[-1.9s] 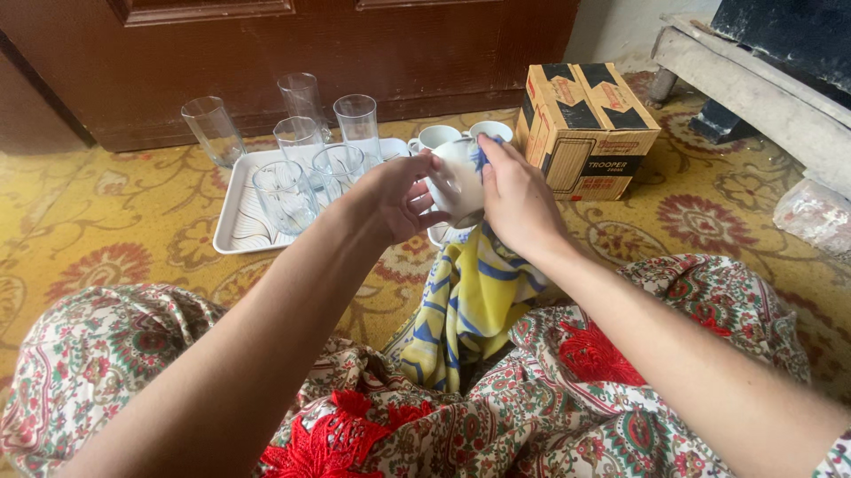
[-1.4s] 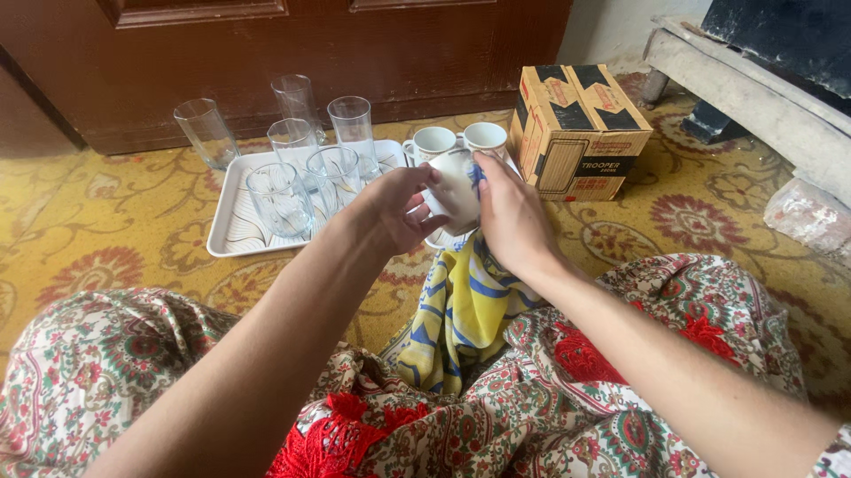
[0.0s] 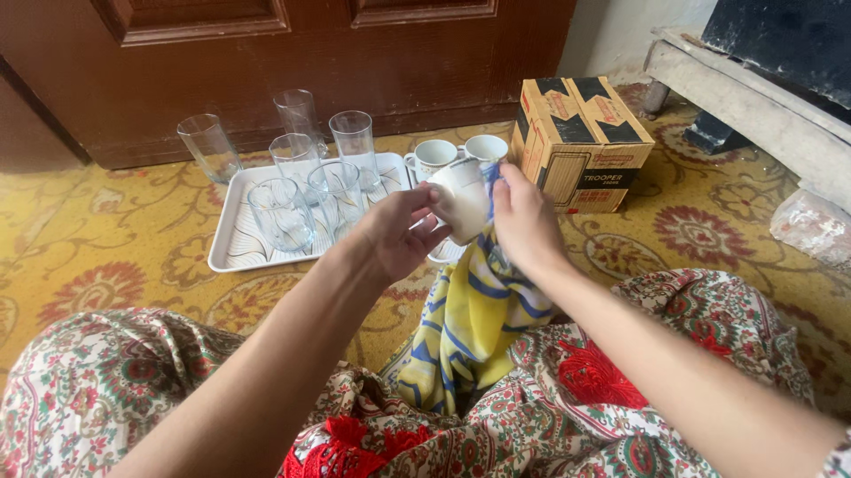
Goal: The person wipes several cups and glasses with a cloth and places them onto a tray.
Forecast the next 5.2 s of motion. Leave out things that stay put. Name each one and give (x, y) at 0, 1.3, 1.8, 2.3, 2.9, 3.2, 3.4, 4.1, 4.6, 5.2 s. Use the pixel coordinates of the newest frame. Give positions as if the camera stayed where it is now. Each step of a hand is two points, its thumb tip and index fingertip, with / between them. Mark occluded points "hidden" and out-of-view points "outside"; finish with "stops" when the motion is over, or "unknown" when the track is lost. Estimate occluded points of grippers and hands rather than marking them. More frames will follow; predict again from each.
white mug with pink pattern: (460, 199) (465, 191) (445, 217) (425, 238) (421, 233) (423, 231) (422, 230) (425, 224) (431, 232) (431, 235)
yellow and blue cloth: (471, 316) (471, 312) (470, 321) (469, 310) (456, 341) stops
left hand: (438, 194)/(440, 192) (402, 184)/(413, 211) (406, 174)/(455, 186) (410, 165)/(420, 194) (416, 158)/(419, 187) (426, 151)/(429, 186) (424, 149)/(429, 189) (438, 151)/(427, 187) (443, 159)/(431, 197) (434, 160)/(428, 200)
right hand: (500, 184)/(497, 174) (503, 177)/(480, 191) (490, 180)/(475, 178) (464, 210)/(462, 199) (418, 282)/(418, 249) (414, 277)/(416, 241) (413, 276)/(413, 237) (407, 272)/(402, 244) (415, 281)/(406, 247) (421, 286)/(413, 252)

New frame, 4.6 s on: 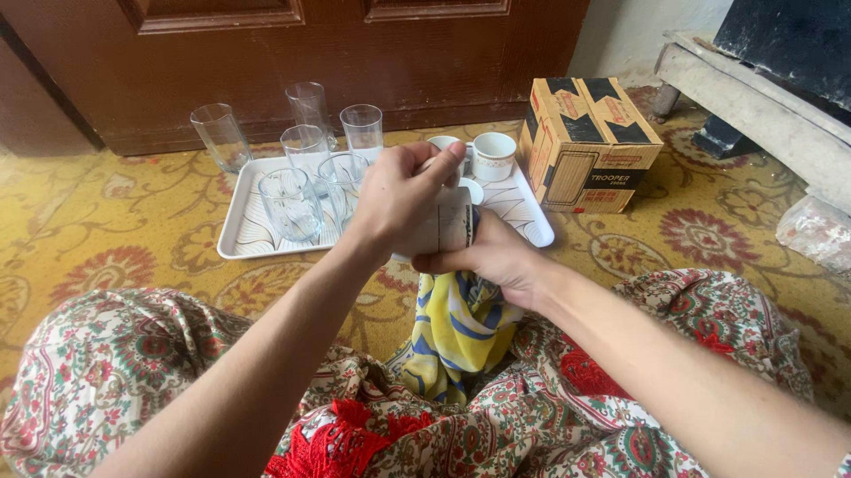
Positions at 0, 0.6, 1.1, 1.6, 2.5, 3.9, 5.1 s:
white mug with pink pattern: (441, 220) (442, 224) (439, 222) (438, 220) (452, 222) (446, 189) (523, 171)
yellow and blue cloth: (460, 329) (465, 327) (462, 332) (463, 333) (480, 300) (471, 304) (497, 305)
left hand: (457, 148)/(442, 186) (447, 150)/(439, 189) (441, 145)/(436, 190) (435, 141)/(436, 180) (405, 221)/(423, 219) (420, 208)/(425, 203) (467, 165)/(478, 150)
right hand: (424, 268)/(416, 236) (429, 273)/(423, 240) (421, 271)/(426, 231) (418, 259)/(423, 227) (494, 196)/(497, 183) (479, 220)/(484, 190) (505, 193)/(545, 171)

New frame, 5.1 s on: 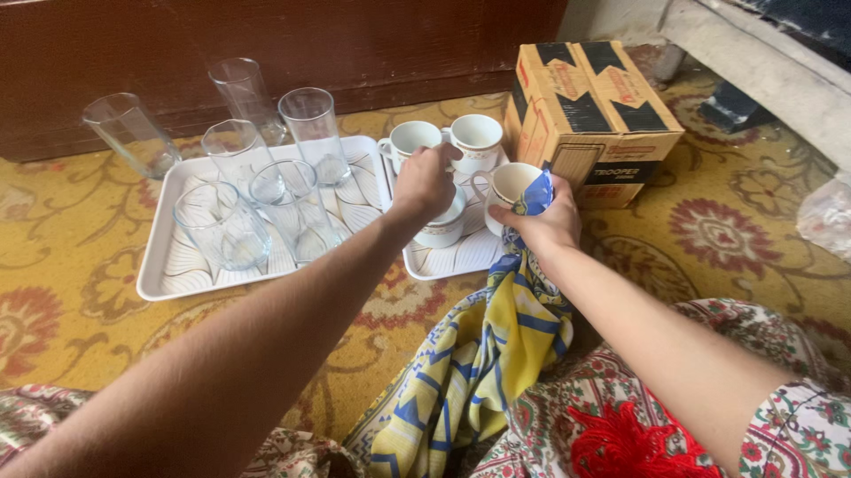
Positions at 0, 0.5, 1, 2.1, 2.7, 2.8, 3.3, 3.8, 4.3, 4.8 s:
yellow and blue cloth: (485, 348) (491, 342) (495, 340) (513, 359) (505, 365) (505, 359) (465, 372) (462, 377) (471, 357) (470, 365)
small white tray: (468, 236) (468, 236) (468, 236) (470, 228) (474, 223) stops
large white patterned tray: (269, 215) (269, 215) (269, 215) (269, 215) (269, 215) (269, 215) (286, 213) (284, 215) (297, 237) (300, 251)
left hand: (444, 175)/(456, 156) (436, 195)/(427, 167) (432, 206)/(420, 175) (422, 266)/(406, 266) (423, 252)/(412, 256) (407, 242)/(405, 259) (254, 285)/(230, 298) (215, 292)/(209, 283) (298, 313)/(288, 306) (384, 314)/(374, 315)
right hand: (490, 212)/(538, 181) (486, 218)/(536, 175) (541, 181)/(540, 166) (546, 252)/(556, 245) (535, 225)/(572, 220) (524, 223)/(550, 222) (407, 270)/(400, 243) (386, 279)/(389, 264) (385, 257)/(398, 234) (384, 259)/(389, 236)

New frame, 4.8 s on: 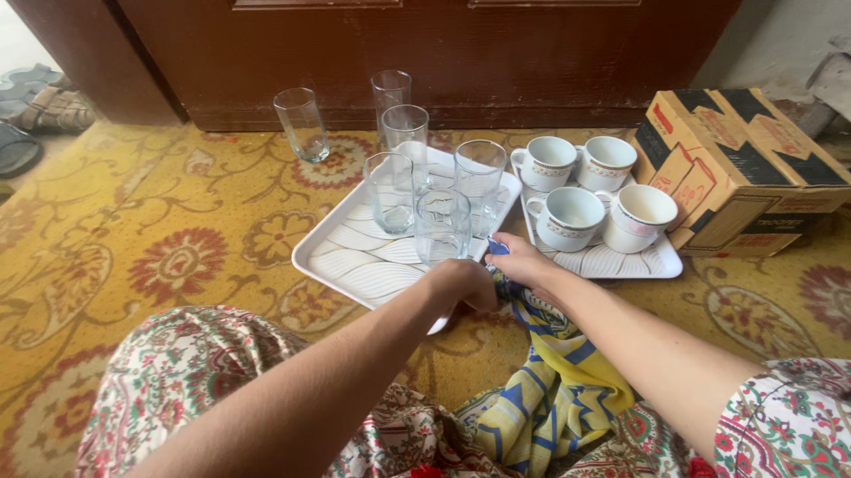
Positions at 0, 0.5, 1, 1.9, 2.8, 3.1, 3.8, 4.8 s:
yellow and blue cloth: (556, 378) (550, 385) (544, 392) (555, 396) (560, 367) (563, 357) (560, 349) (565, 370)
large white patterned tray: (406, 236) (422, 235) (424, 237) (441, 232) stops
clear drinking glass: (391, 193) (391, 193) (391, 193) (391, 193) (394, 193) (335, 165) (328, 168) (327, 164)
clear drinking glass: (443, 228) (443, 228) (443, 228) (443, 228) (487, 206) (489, 198) (488, 195) (342, 195)
left hand: (480, 310)/(467, 309) (475, 308)/(457, 322) (338, 262)/(331, 249) (361, 287)/(352, 290) (413, 191)/(369, 162) (353, 166)/(307, 147) (350, 195)/(315, 181) (363, 198)/(342, 168)
right hand: (486, 258)/(492, 237) (489, 289)/(510, 263) (488, 295)/(500, 263) (524, 283)/(538, 261) (482, 217)/(538, 162) (485, 218)/(535, 169) (482, 214)/(524, 176) (494, 250)/(518, 205)

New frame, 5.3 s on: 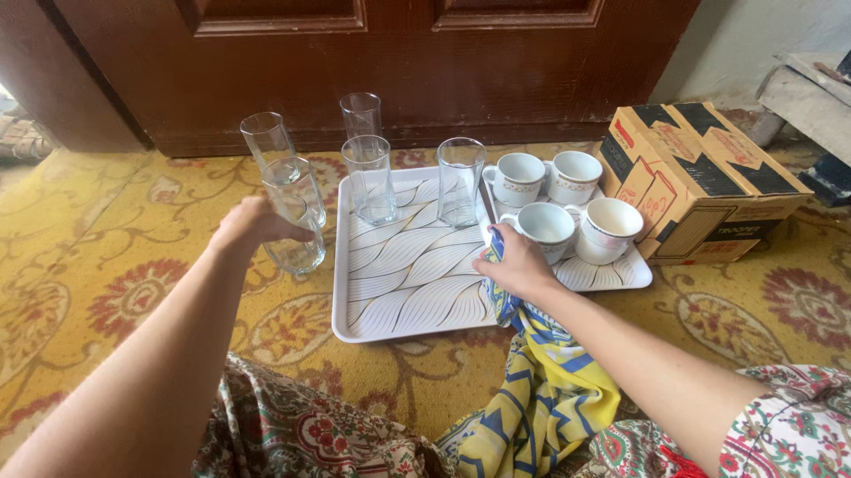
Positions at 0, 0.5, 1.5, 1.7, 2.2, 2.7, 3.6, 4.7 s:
yellow and blue cloth: (545, 385) (540, 387) (540, 391) (539, 393) (544, 393) (547, 383) (535, 339) (533, 414)
tall clear drinking glass: (370, 179) (365, 182) (307, 252) (297, 262) (289, 283) (282, 285) stops
clear faceted drinking glass: (459, 181) (459, 181) (459, 181) (459, 181) (459, 181) (459, 181) (457, 179) (457, 283)
left hand: (314, 241)/(260, 204) (372, 198)/(364, 166) (309, 227)/(313, 212) (295, 243)/(300, 228) (282, 273)/(285, 259) (299, 281)/(288, 264) (476, 180)/(432, 150) (412, 216)/(461, 249)
right hand: (475, 264)/(491, 232) (474, 260)/(492, 231) (455, 275)/(469, 246) (455, 276)/(469, 246) (462, 277)/(475, 250) (514, 235)/(485, 246) (520, 225)/(512, 218) (474, 250)/(449, 232)

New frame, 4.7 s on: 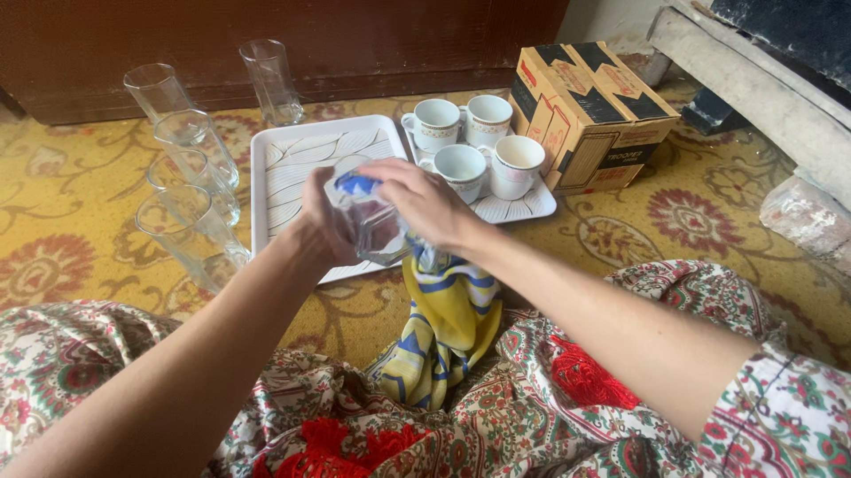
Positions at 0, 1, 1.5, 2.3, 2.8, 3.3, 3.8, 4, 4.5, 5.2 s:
yellow and blue cloth: (445, 325) (426, 317) (437, 316) (452, 312) (456, 313) (454, 314) (437, 337) (446, 311) (446, 313) (447, 319)
clear faceted drinking glass: (368, 219) (365, 193) (374, 180) (407, 201) (400, 226) (386, 218) (336, 180) (364, 189) (370, 179) (381, 189)
left hand: (324, 163)/(378, 194) (335, 144)/(390, 165) (357, 151)/(390, 169) (375, 152)/(417, 188) (366, 172)/(427, 205) (347, 158)/(411, 189) (293, 150)/(378, 162) (326, 151)/(391, 171) (319, 156)/(386, 156) (336, 163)/(397, 178)
right hand: (378, 185)/(356, 172) (382, 165)/(354, 140) (390, 170)/(369, 156) (432, 139)/(420, 121) (419, 160)/(400, 141) (414, 158)/(398, 138) (387, 223)/(365, 196) (414, 161)/(407, 132) (416, 167)/(418, 138) (416, 179)/(413, 145)

